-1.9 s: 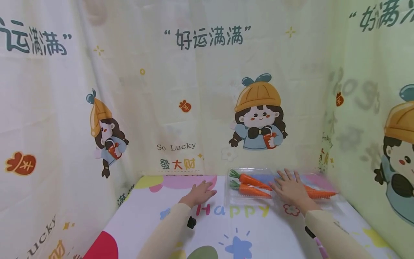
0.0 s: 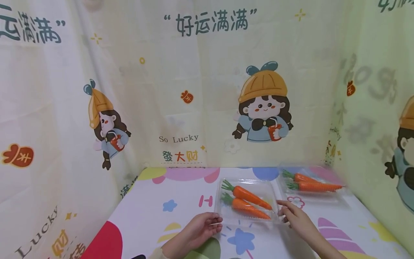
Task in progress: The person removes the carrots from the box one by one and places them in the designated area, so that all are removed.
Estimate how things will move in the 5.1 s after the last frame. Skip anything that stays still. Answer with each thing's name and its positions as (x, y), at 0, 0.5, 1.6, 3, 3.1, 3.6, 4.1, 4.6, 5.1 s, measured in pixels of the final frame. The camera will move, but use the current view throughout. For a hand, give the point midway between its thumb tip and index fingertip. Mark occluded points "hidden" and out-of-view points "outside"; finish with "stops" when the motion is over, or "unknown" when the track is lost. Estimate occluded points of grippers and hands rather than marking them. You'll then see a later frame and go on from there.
orange toy carrot: (246, 207) (250, 215) (250, 215) (246, 214) stops
left hand: (219, 219) (221, 228) (220, 229) (219, 225) (217, 218) (219, 212) (219, 206) (218, 190) (216, 176)
right hand: (280, 206) (288, 221) (288, 222) (286, 225) (286, 226) (284, 224) (283, 214) (275, 212) (275, 214)

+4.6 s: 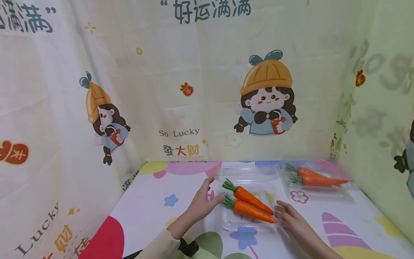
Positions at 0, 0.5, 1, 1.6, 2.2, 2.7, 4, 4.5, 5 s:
left hand: (219, 187) (218, 173) (217, 169) (217, 173) (217, 181) (218, 192) (215, 210) stops
right hand: (279, 208) (278, 211) (277, 212) (277, 215) (279, 215) (278, 202) (249, 206) (248, 205) (250, 201)

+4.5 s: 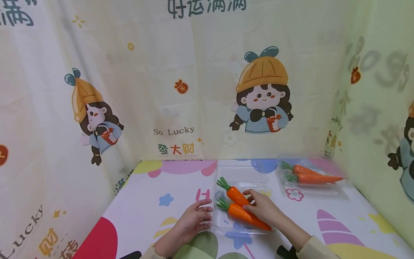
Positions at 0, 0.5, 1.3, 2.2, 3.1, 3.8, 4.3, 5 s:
orange toy carrot: (240, 199) (241, 197) (250, 190) (284, 205) (297, 220) (296, 221) (297, 221) (300, 223)
right hand: (244, 205) (246, 201) (254, 195) (288, 201) (296, 214) (296, 215) (298, 214) (298, 209)

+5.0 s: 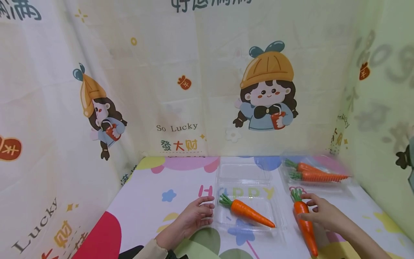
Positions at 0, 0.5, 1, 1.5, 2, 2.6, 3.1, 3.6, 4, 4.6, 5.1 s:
orange toy carrot: (247, 212) (247, 212) (247, 212) (247, 212) (246, 211) (246, 211) (246, 211) (245, 209) (249, 198) (253, 193) (263, 196)
right hand: (302, 208) (282, 204) (264, 203) (249, 209) (239, 212) (238, 212) (237, 211) (235, 209) (239, 196) (247, 184) (260, 185)

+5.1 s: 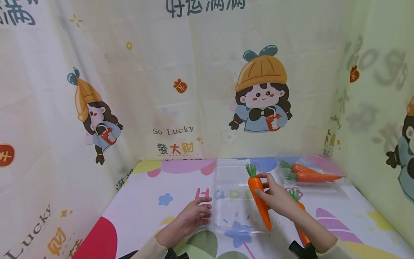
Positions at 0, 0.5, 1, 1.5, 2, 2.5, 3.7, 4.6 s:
clear plastic clamshell box: (243, 206) (243, 206) (243, 206) (243, 206) (239, 205) (231, 204) stops
orange toy carrot: (259, 197) (287, 204) (309, 210) (319, 219) (316, 221) (315, 222) (311, 221) (311, 221)
left hand: (211, 208) (211, 208) (212, 208) (212, 208) (208, 208) (199, 206) (256, 213) (270, 225)
right hand: (256, 187) (285, 189) (308, 195) (318, 206) (316, 210) (315, 210) (363, 184) (342, 168)

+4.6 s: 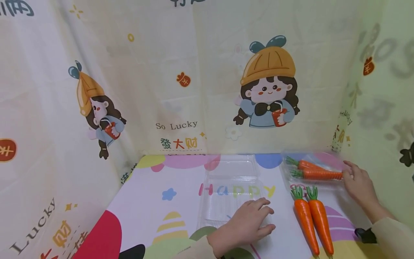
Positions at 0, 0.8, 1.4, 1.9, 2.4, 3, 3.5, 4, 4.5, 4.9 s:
clear plastic clamshell box: (233, 200) (222, 200) (207, 199) (193, 199) (184, 198) (176, 197) stops
clear clamshell box with two carrots: (315, 171) (295, 171) (279, 172) (266, 173) (255, 175) (249, 175) (250, 176) (250, 176) (250, 180) (250, 184)
left hand: (275, 223) (260, 218) (242, 213) (225, 209) (212, 207) (205, 204) (222, 184) (222, 186) (223, 190) (223, 198)
right hand: (351, 166) (324, 166) (305, 167) (290, 170) (278, 175) (272, 177) (283, 175) (283, 183) (283, 189) (285, 197)

